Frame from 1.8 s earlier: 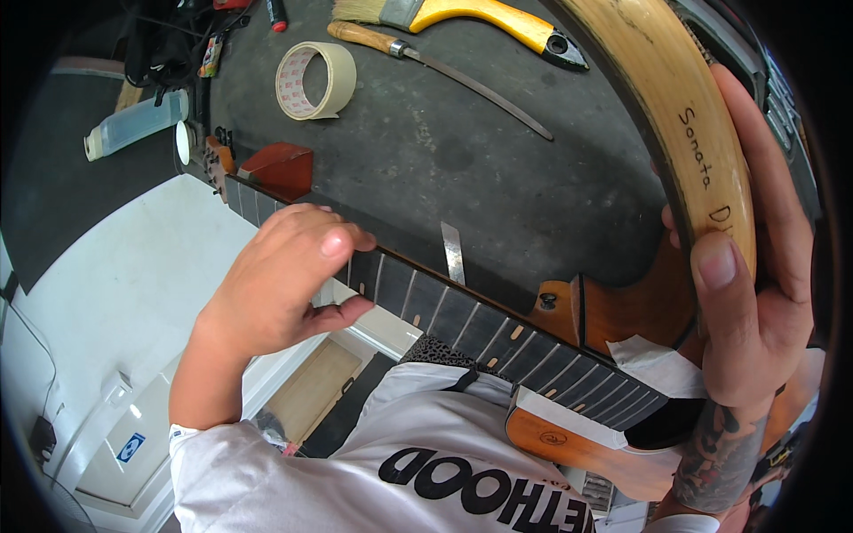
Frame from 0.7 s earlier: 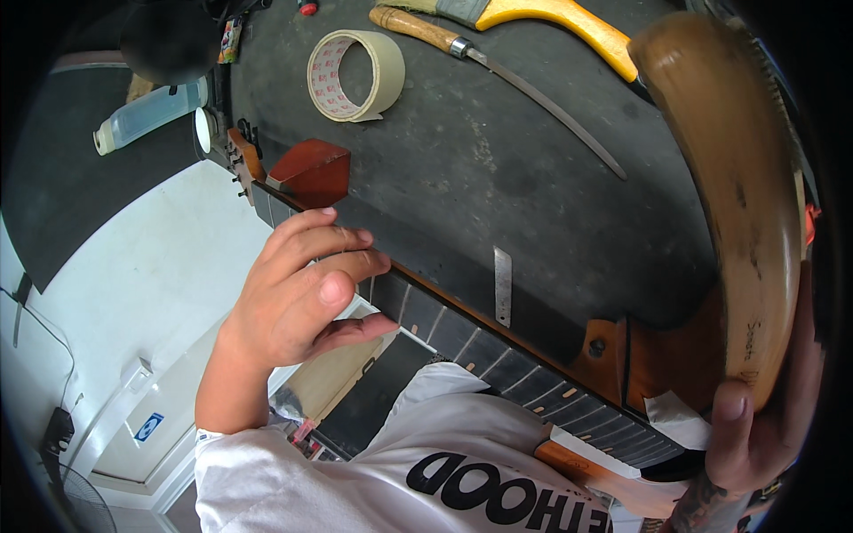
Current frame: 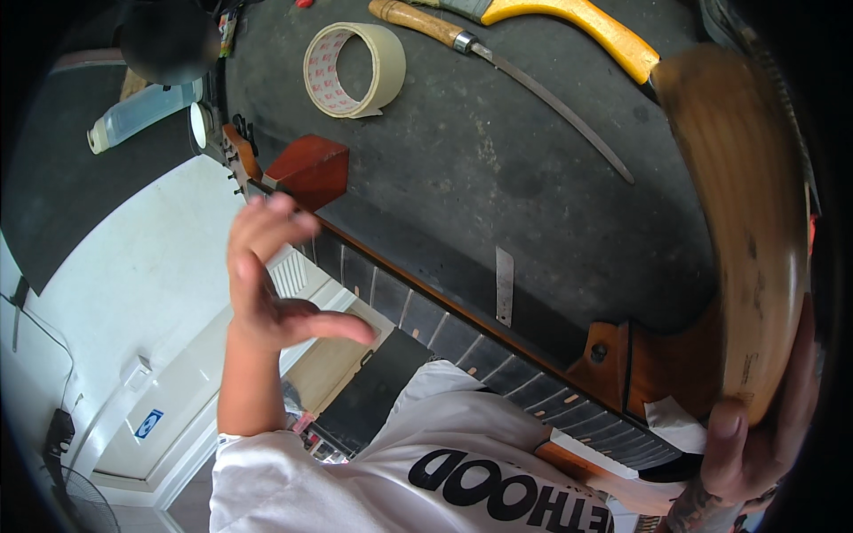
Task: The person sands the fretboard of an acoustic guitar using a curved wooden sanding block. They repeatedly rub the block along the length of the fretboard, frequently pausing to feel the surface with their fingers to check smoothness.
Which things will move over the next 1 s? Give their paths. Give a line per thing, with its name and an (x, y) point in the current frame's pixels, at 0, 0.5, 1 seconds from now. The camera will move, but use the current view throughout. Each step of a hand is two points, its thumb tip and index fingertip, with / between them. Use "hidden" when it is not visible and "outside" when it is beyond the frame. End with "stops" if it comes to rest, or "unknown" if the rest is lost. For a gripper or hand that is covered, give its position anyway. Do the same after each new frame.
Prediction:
curved wooden sanding block: (749, 227) (791, 250) (682, 329)
left hand: (364, 333)/(232, 239) (278, 239)/(250, 181) (285, 219)/(247, 162)

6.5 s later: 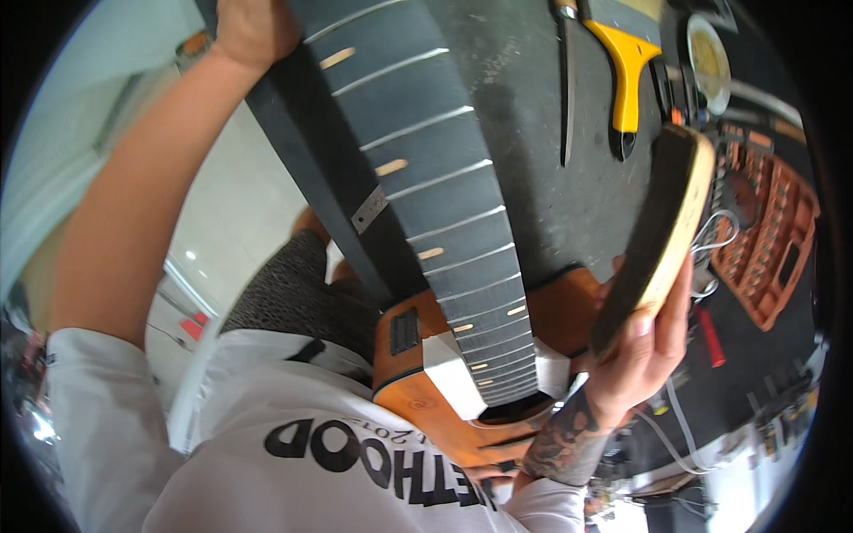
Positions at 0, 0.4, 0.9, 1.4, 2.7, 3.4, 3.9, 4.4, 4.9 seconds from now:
curved wooden sanding block: (660, 240) (639, 235) (584, 227) (583, 224) (571, 222) (580, 221) (572, 223) (571, 225) (565, 217)
right hand: (645, 308)/(676, 241) (640, 308)/(657, 235) (571, 301)/(612, 240) (571, 295)/(617, 232) (576, 320)/(608, 244) (593, 324)/(618, 245) (584, 332)/(615, 246) (580, 329)/(618, 240) (580, 326)/(616, 239)

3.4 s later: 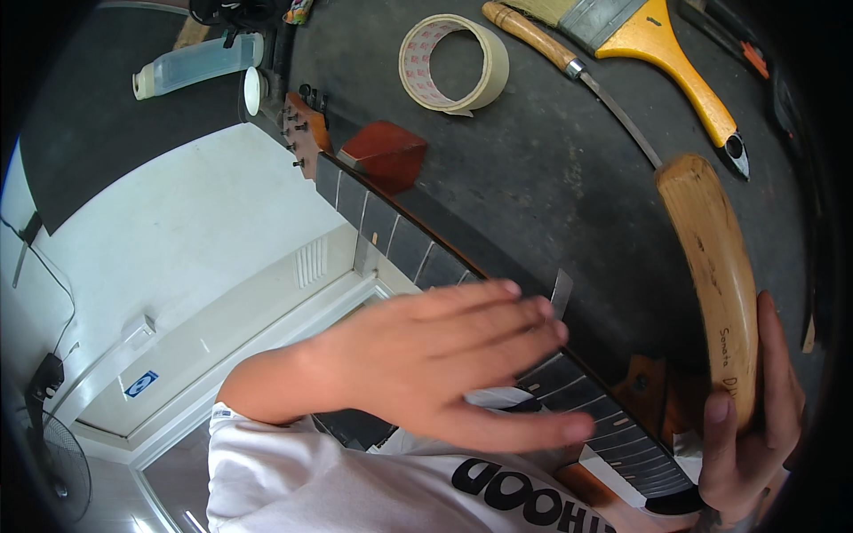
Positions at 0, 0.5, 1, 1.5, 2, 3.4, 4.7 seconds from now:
curved wooden sanding block: (716, 280) (708, 285) (695, 293) (684, 287) (670, 284) (680, 290) (701, 368)
left hand: (526, 392)/(575, 416) (411, 297)/(422, 225) (395, 275)/(408, 202) (470, 363)/(504, 290) (509, 375)/(541, 328) (554, 445)/(619, 410) (347, 193)/(311, 149)
right hand: (728, 408)/(765, 295) (719, 417)/(758, 300) (705, 415)/(744, 298) (706, 411)/(742, 297) (695, 415)/(733, 301) (694, 389)/(727, 292) (668, 453)/(720, 366)

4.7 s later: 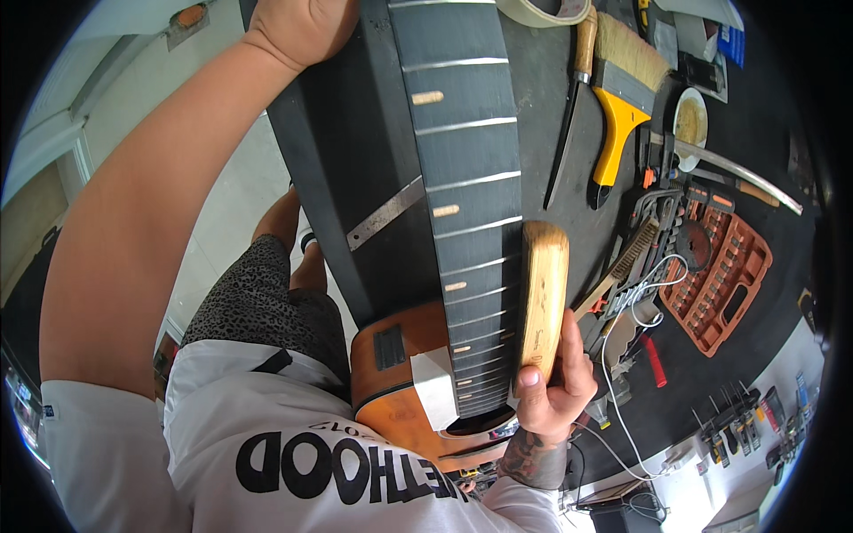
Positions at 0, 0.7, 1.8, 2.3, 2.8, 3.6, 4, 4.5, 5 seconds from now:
curved wooden sanding block: (542, 306) (551, 297) (559, 85) (551, 289) (551, 62) (550, 192) (552, 107) (531, 6) (552, 263)
right hand: (515, 368)/(557, 308) (524, 359)/(565, 299) (552, 169)/(592, 101) (526, 357)/(569, 295) (546, 120)/(580, 55) (536, 264)/(582, 190) (550, 190)/(594, 118) (543, 73)/(572, 16) (531, 327)/(575, 260)

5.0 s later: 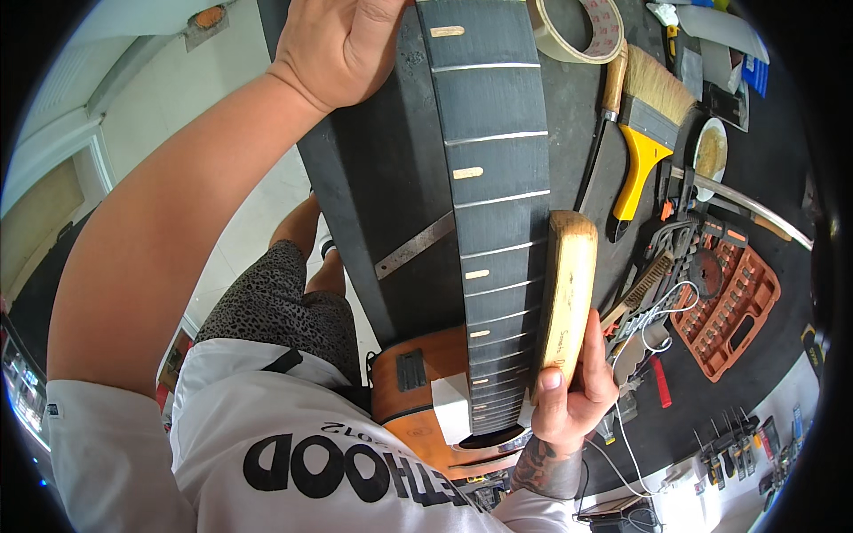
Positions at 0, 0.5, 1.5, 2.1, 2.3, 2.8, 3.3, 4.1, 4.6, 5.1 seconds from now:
curved wooden sanding block: (566, 304) (586, 143) (564, 288) (580, 210) (563, 304) (580, 190) (581, 86) (575, 98) (569, 280) (574, 232)
right hand: (542, 362)/(589, 301) (581, 228)/(620, 149) (540, 355)/(588, 292) (561, 285)/(605, 208) (537, 369)/(581, 310) (570, 273)/(611, 193) (581, 145)/(609, 72) (580, 100)/(609, 42) (550, 344)/(597, 280) (559, 306)/(600, 234)

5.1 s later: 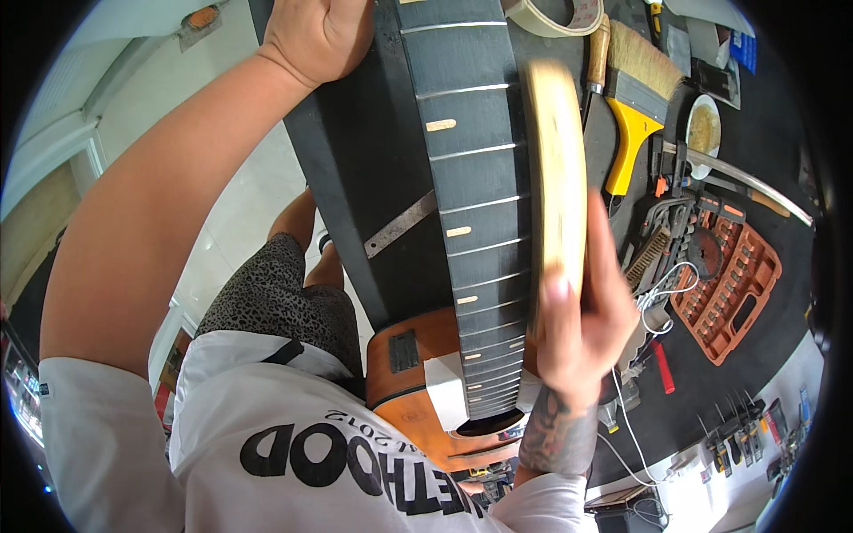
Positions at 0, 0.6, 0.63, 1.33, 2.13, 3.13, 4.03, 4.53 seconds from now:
curved wooden sanding block: (558, 193) (586, 66) (615, 116) (636, 219) (646, 214) (644, 230) (652, 257) (658, 268)
right hand: (548, 269)/(586, 195) (600, 123)/(622, 64) (611, 151)/(634, 95) (666, 251)/(640, 199) (680, 239)/(656, 187) (691, 237)/(676, 175) (701, 267)/(690, 227) (716, 280)/(722, 221)

